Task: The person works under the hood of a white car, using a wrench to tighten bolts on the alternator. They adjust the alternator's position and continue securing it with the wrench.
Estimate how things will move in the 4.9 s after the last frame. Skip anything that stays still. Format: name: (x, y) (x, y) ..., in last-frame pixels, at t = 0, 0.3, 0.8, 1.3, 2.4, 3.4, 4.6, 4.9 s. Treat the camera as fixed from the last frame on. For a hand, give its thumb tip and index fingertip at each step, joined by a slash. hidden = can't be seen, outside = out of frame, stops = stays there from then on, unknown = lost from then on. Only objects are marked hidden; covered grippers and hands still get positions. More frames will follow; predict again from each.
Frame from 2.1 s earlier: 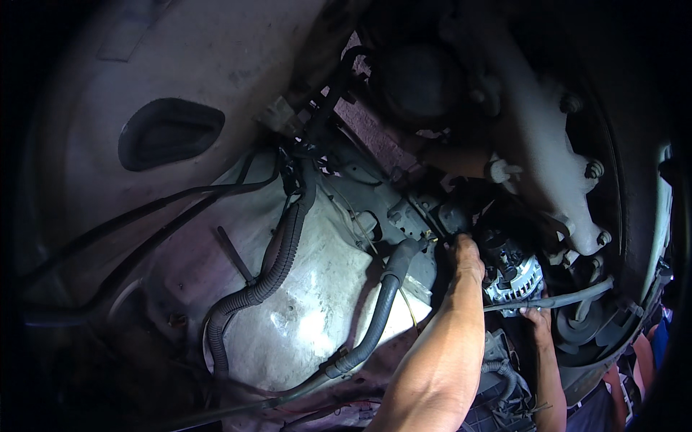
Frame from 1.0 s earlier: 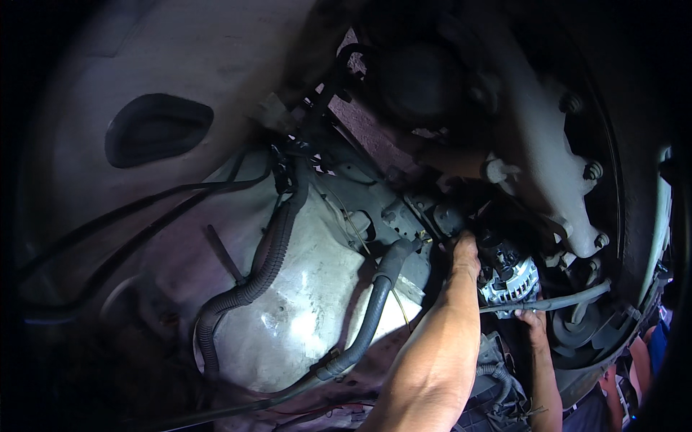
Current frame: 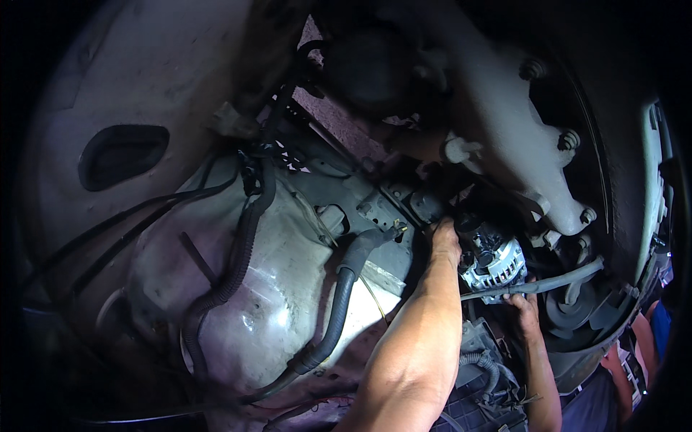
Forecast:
silver and black alternator: (492, 260) (489, 259) (493, 259) (491, 258) (490, 256) (477, 259) (457, 269) (449, 268)
left hand: (447, 213)/(448, 210) (447, 211)/(449, 210) (444, 210)/(445, 212) (441, 211)/(449, 211) (444, 208)/(452, 210) (434, 215)/(444, 221) (441, 216)/(440, 219) (435, 219)/(438, 221)
right hand: (512, 296)/(529, 277) (505, 293)/(518, 273) (513, 291)/(523, 270) (519, 285)/(525, 268) (516, 282)/(524, 263) (503, 296)/(507, 279) (464, 307)/(462, 291) (457, 308)/(460, 289)

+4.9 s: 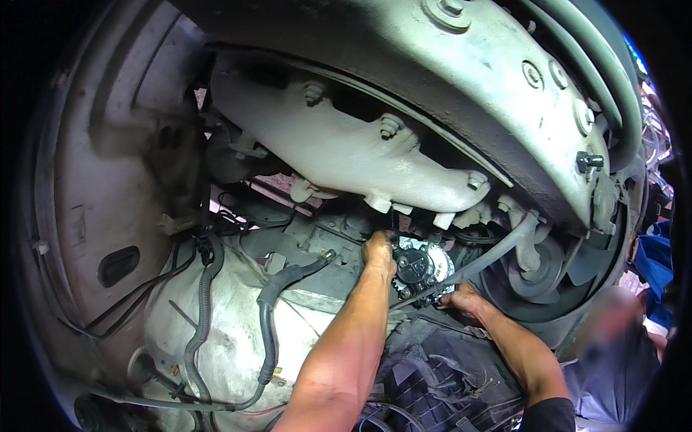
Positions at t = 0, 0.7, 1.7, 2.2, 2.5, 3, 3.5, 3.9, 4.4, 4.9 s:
silver and black alternator: (421, 269) (417, 270) (412, 264) (405, 261) stops
left hand: (387, 230)/(392, 230) (389, 233)/(390, 235) (382, 238)/(377, 242) (382, 237)/(378, 243) (369, 238)/(358, 226) (391, 232)/(392, 222) (375, 242)/(375, 236) (387, 237)/(386, 230) (406, 231)/(397, 228) (382, 254)/(381, 243)
right hand: (444, 303)/(444, 284) (437, 299)/(445, 288) (398, 282)/(423, 243) (399, 278)/(414, 241) (393, 280)/(412, 233) (399, 278)/(416, 243) (400, 277)/(419, 239) (401, 275)/(418, 236) stops

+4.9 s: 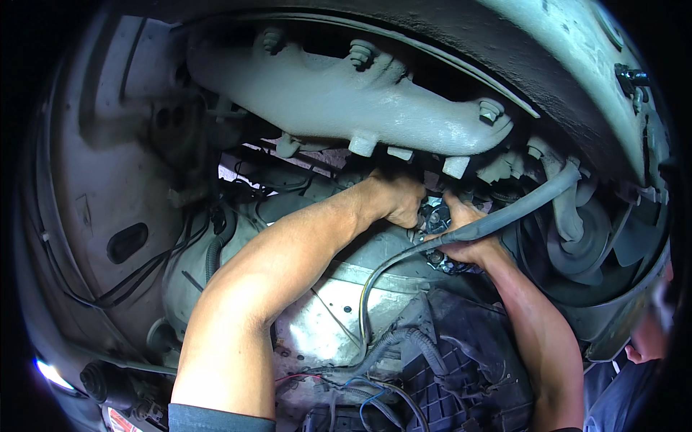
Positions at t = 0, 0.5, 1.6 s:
left hand: (407, 215)/(408, 203) (422, 190)/(421, 182) (423, 187)/(424, 183)

